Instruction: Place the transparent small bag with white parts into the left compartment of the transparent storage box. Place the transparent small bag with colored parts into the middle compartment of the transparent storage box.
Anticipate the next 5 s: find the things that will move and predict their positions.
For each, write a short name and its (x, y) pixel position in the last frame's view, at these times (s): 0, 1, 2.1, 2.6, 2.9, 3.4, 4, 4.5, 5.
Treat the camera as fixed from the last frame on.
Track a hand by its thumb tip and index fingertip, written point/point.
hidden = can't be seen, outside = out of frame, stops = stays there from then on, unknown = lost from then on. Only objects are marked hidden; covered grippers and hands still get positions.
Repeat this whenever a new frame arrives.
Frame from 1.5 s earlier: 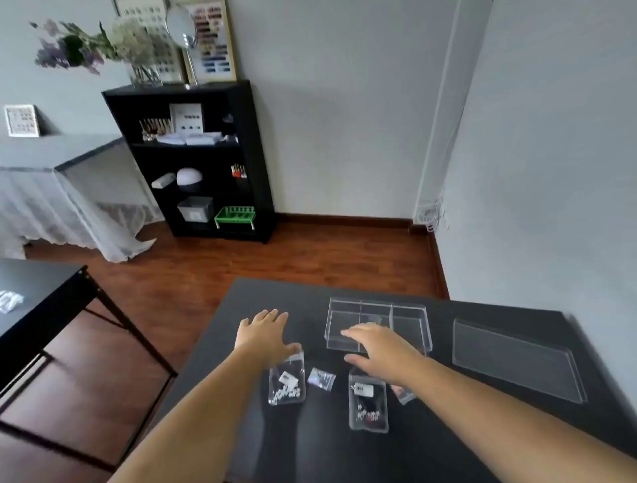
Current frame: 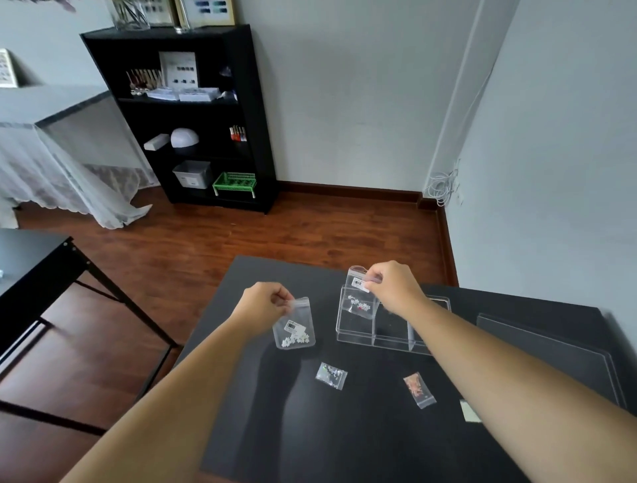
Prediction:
clear bag of white parts: (295, 325) (310, 310) (346, 288) (357, 309) (356, 313) (356, 310) (357, 312) (368, 310) (368, 310)
clear labelled bag of mixed beads: (359, 294) (354, 318) (356, 316) hidden hidden hidden hidden hidden hidden
left hand: (284, 310)/(292, 307) (303, 299)/(308, 294) (344, 275)/(349, 270) (352, 302)/(347, 277) (354, 310)/(340, 285) (358, 313)/(340, 290) (353, 308)/(350, 304) (338, 320)/(335, 310) (340, 375)/(337, 358)
right hand: (367, 283)/(365, 286) (356, 302)/(358, 296) (367, 289)/(360, 288) (367, 301)/(371, 308) (370, 300)/(373, 303) (372, 311)/(366, 308) (363, 312)/(372, 321) (384, 311)/(377, 306) (418, 396)/(401, 366)

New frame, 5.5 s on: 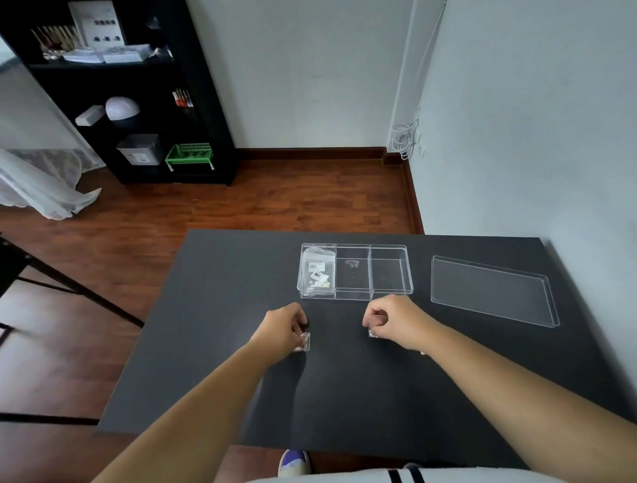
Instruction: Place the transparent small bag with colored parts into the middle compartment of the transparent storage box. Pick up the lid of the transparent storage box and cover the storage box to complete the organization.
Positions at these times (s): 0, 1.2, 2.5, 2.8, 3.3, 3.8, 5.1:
small bag of multicolored sequins: (303, 342) (330, 266) (353, 281) (353, 281) hidden hidden hidden
small bag of orange parts: (374, 331) (350, 287) (350, 287) (350, 287) (350, 287) hidden hidden
small bag of pale yellow parts: (429, 343) (429, 343) (431, 344) (424, 305) (357, 272) (357, 282) (357, 282)
transparent storage box lid: (493, 290) (493, 290) (493, 290) (493, 290) (493, 290) (493, 290) (517, 270)
left hand: (297, 337)/(304, 327) (329, 260)/(327, 259) (333, 289)/(338, 289) (333, 288)/(340, 288) (332, 287)/(339, 286) (335, 287)/(342, 285) (481, 254)/(478, 259)
right hand: (379, 325)/(373, 332) (362, 266)/(353, 264) (435, 342)/(432, 337) (418, 302)/(417, 301) (365, 261)/(357, 262) (374, 263)/(369, 258) (562, 290)/(568, 284)

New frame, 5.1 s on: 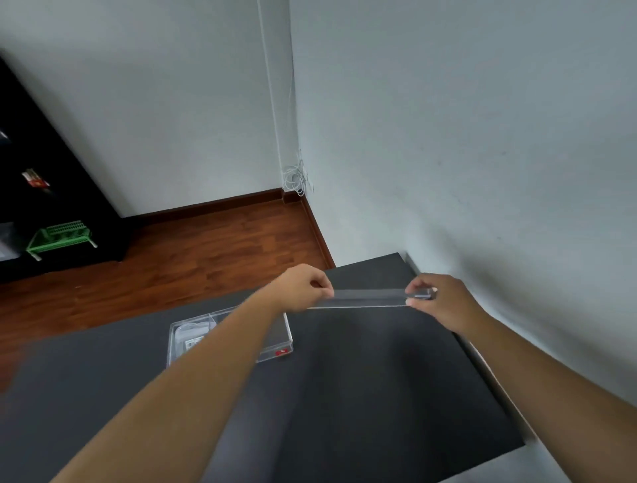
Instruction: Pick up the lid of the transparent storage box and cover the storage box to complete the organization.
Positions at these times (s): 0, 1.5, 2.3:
transparent storage box lid: (368, 297) (239, 332) (238, 336)
left hand: (332, 293)/(333, 297) (184, 345)/(190, 346) (182, 344)/(174, 320)
right hand: (407, 304)/(408, 298) (284, 308)/(288, 308) (283, 316)/(280, 296)

